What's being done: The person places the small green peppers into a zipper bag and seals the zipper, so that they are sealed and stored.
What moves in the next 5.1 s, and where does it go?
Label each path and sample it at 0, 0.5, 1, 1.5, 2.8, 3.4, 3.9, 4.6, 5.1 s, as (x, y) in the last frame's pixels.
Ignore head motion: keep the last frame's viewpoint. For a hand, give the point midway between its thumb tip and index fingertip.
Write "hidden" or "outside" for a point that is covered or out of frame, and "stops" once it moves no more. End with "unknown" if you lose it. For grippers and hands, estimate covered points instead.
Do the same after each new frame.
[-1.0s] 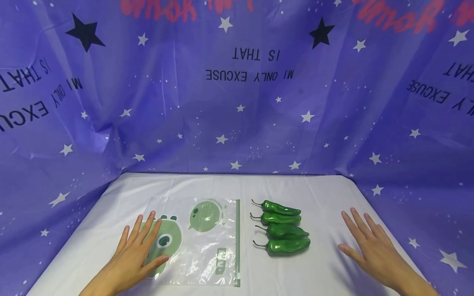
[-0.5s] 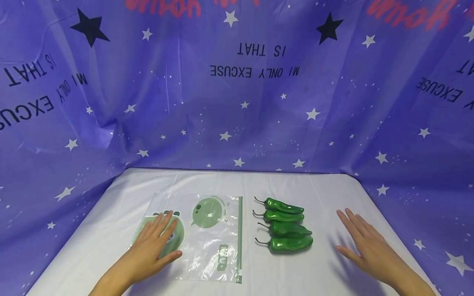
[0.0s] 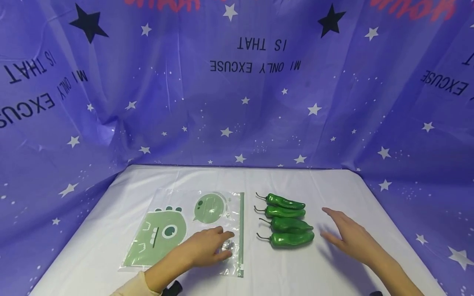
clear zipper bag with green dinosaur print: (191, 231) (191, 231) (193, 230) (191, 229) (192, 226) (193, 225) (194, 224) (197, 221) (200, 220)
small green pepper: (291, 238) (291, 238) (291, 238) (289, 240) (274, 210) (268, 208) (267, 209) (266, 199) (262, 196)
left hand: (231, 247) (243, 253) (240, 254) (237, 254) (231, 236) (228, 231) (229, 232) (233, 233) (235, 229)
right hand: (323, 223) (311, 231) (309, 233) (307, 236) (294, 210) (282, 206) (281, 206) (277, 194) (273, 191)

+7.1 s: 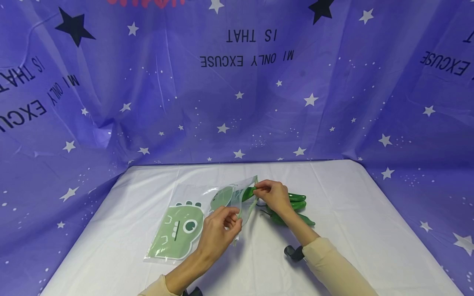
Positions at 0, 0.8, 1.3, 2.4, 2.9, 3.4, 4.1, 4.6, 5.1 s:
clear zipper bag with green dinosaur print: (201, 220) (202, 220) (202, 218) (200, 219) (203, 221) (205, 224) (207, 227) stops
small green pepper: (286, 220) (286, 220) (289, 218) (297, 202) (285, 187) (271, 191) (255, 192) (248, 192) (245, 194)
left hand: (238, 219) (236, 215) (232, 211) (231, 212) (234, 214) (239, 214) (242, 214) stops
right hand: (253, 190) (283, 190) (307, 219) (317, 203) (301, 184) (284, 185) (268, 187) (261, 187) (256, 190)

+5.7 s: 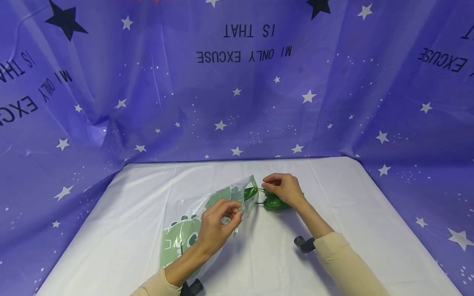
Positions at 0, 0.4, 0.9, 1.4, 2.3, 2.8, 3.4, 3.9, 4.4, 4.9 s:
clear zipper bag with green dinosaur print: (204, 228) (203, 225) (209, 222) (219, 208) (214, 220) (214, 220) (212, 216) (211, 216) stops
small green pepper: (241, 195) (240, 193) (245, 192) (238, 159) (254, 212) (254, 210) hidden hidden hidden hidden
small green pepper: (280, 204) (280, 204) (285, 200) (296, 199) (296, 198) (295, 202) (264, 198) (253, 198) (248, 195) (245, 197)
left hand: (239, 211) (235, 204) (235, 197) (226, 167) (234, 221) (237, 222) (253, 226) (250, 221) (250, 220) (247, 218)
right hand: (263, 184) (294, 194) (300, 204) (312, 200) (319, 193) (317, 196) (280, 196) (268, 197) (262, 194) (261, 191)

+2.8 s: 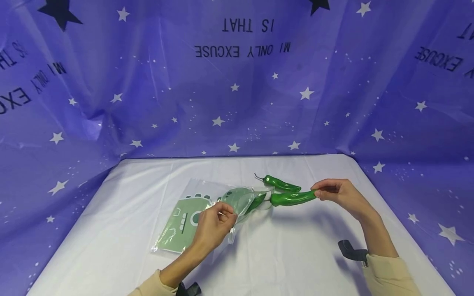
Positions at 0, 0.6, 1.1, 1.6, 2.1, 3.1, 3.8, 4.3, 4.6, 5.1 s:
small green pepper: (293, 198) (261, 194) (250, 194) (245, 191) (243, 192) (242, 193) stops
small green pepper: (281, 183) (281, 183) (281, 183) (281, 183) (281, 183) (280, 186) (280, 185) (291, 185) (297, 181) (275, 192)
left hand: (234, 218) (250, 221) (247, 217) (247, 216) (244, 213) (242, 216) (241, 215) (241, 212) (241, 212) (246, 218)
right hand: (314, 193) (277, 192) (265, 193) (259, 190) (258, 188) (296, 185) (297, 190) (309, 184) (316, 179) (292, 183)

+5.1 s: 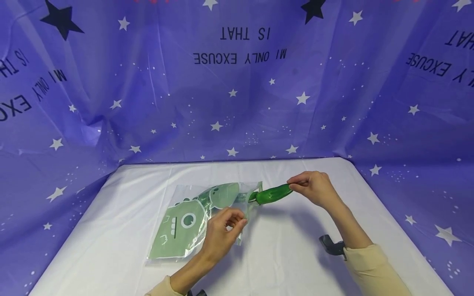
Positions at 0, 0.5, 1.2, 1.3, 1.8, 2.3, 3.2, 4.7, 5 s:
clear zipper bag with green dinosaur print: (204, 218) (204, 220) (202, 227) (201, 229) (199, 233) (200, 234) (203, 241) (220, 218) (224, 207)
small green pepper: (273, 194) (257, 194) (241, 197) (239, 198) (234, 201) (235, 203) (239, 211) (240, 180) (249, 177)
left hand: (245, 221) (248, 225) (247, 223) (247, 223) (248, 222) (246, 220) (250, 244) (258, 243) (249, 233)
right hand: (290, 186) (272, 186) (255, 193) (253, 194) (246, 197) (248, 200) (265, 203) (252, 177) (261, 176)

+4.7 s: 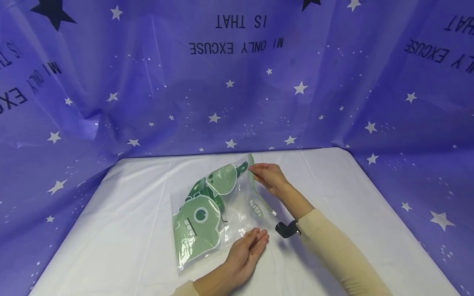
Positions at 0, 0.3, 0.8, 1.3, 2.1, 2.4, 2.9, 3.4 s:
clear zipper bag with green dinosaur print: (218, 210) (223, 199) (226, 193) (227, 193) (229, 194) (230, 194) (229, 198) (229, 205)
small green pepper: (238, 171) (247, 169) (256, 174) (258, 176) (260, 177) (260, 178) (260, 181) (259, 184)
left hand: (256, 233) (247, 223) (243, 221) (251, 214) (265, 222) (269, 228) (271, 234) (273, 245)
right hand: (250, 169) (259, 167) (270, 177) (271, 203) (273, 220) (274, 224) (274, 213) (275, 189)

